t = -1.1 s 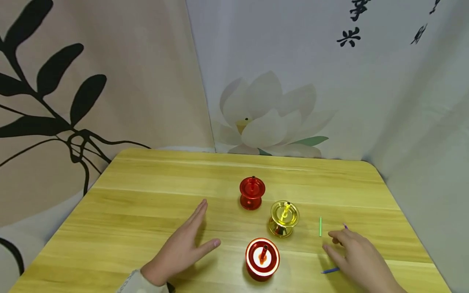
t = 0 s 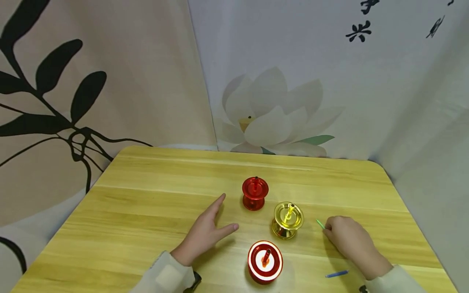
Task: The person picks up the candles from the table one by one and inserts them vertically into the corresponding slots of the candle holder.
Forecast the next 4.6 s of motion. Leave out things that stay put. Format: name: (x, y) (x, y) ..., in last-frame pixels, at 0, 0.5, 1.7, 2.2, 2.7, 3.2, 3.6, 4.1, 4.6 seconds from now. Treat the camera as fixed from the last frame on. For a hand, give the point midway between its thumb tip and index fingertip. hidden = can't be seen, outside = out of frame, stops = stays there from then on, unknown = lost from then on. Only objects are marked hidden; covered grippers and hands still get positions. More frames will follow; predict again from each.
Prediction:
green birthday candle: (322, 225) (321, 219) (312, 205) (305, 195) (297, 187) (284, 184) (277, 182) (270, 176) (265, 173)
left hand: (227, 208) (237, 198) (251, 185) stops
right hand: (321, 233) (320, 227) (306, 211) (300, 201) (293, 193) (281, 189) (273, 186) (265, 181) (260, 179)

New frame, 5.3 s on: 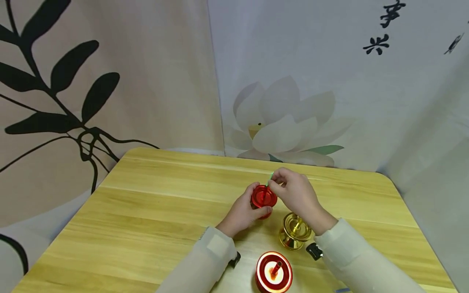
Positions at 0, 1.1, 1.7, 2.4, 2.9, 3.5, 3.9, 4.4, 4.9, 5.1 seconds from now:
left hand: (261, 194) (260, 192) (254, 192) (249, 199) (252, 210) (266, 220) (273, 224) (278, 224) (281, 220) (282, 219)
right hand: (266, 183) (268, 188) (275, 191) (289, 197) (305, 208) (317, 220) (327, 229) (340, 239) (353, 246) (356, 248)

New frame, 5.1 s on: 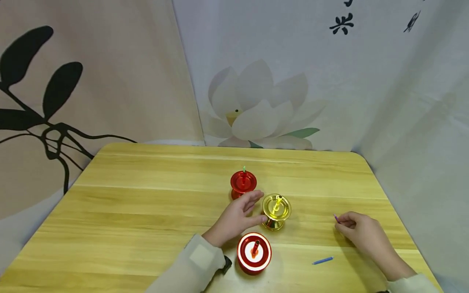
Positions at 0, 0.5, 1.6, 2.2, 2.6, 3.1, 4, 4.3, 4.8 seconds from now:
purple birthday candle: (337, 220) (338, 220) (336, 218) (330, 215) (320, 209) (308, 204) (296, 199) (293, 196) (290, 194)
left hand: (260, 203) (266, 205) (270, 207) stops
right hand: (331, 224) (335, 226) (334, 226) (325, 221) (313, 216) (303, 210) (290, 204) (287, 201) (285, 198)

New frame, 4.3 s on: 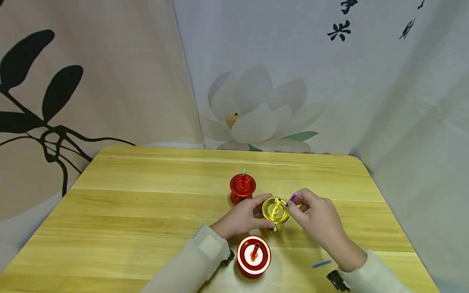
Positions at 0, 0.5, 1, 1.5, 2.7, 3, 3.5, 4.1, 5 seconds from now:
purple birthday candle: (292, 199) (289, 197) (286, 196) (284, 196) stops
left hand: (270, 208) (270, 209) (270, 208) (270, 209) (258, 209) (253, 213) (245, 221) (241, 240) (253, 252)
right hand: (286, 204) (284, 200) (280, 200) (278, 199) (288, 209) (293, 215) (303, 240) (316, 261) (313, 260)

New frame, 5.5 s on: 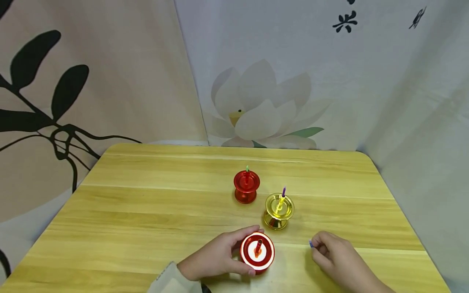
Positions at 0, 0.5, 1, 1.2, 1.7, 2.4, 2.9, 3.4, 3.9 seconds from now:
blue birthday candle: (311, 244) (303, 242) (291, 240) (286, 239) (277, 236) (266, 234) (263, 235) (261, 236) (259, 237)
right hand: (306, 249) (298, 245) (288, 243) (282, 242) (274, 238) (265, 236) (261, 237) (260, 239) (258, 241)

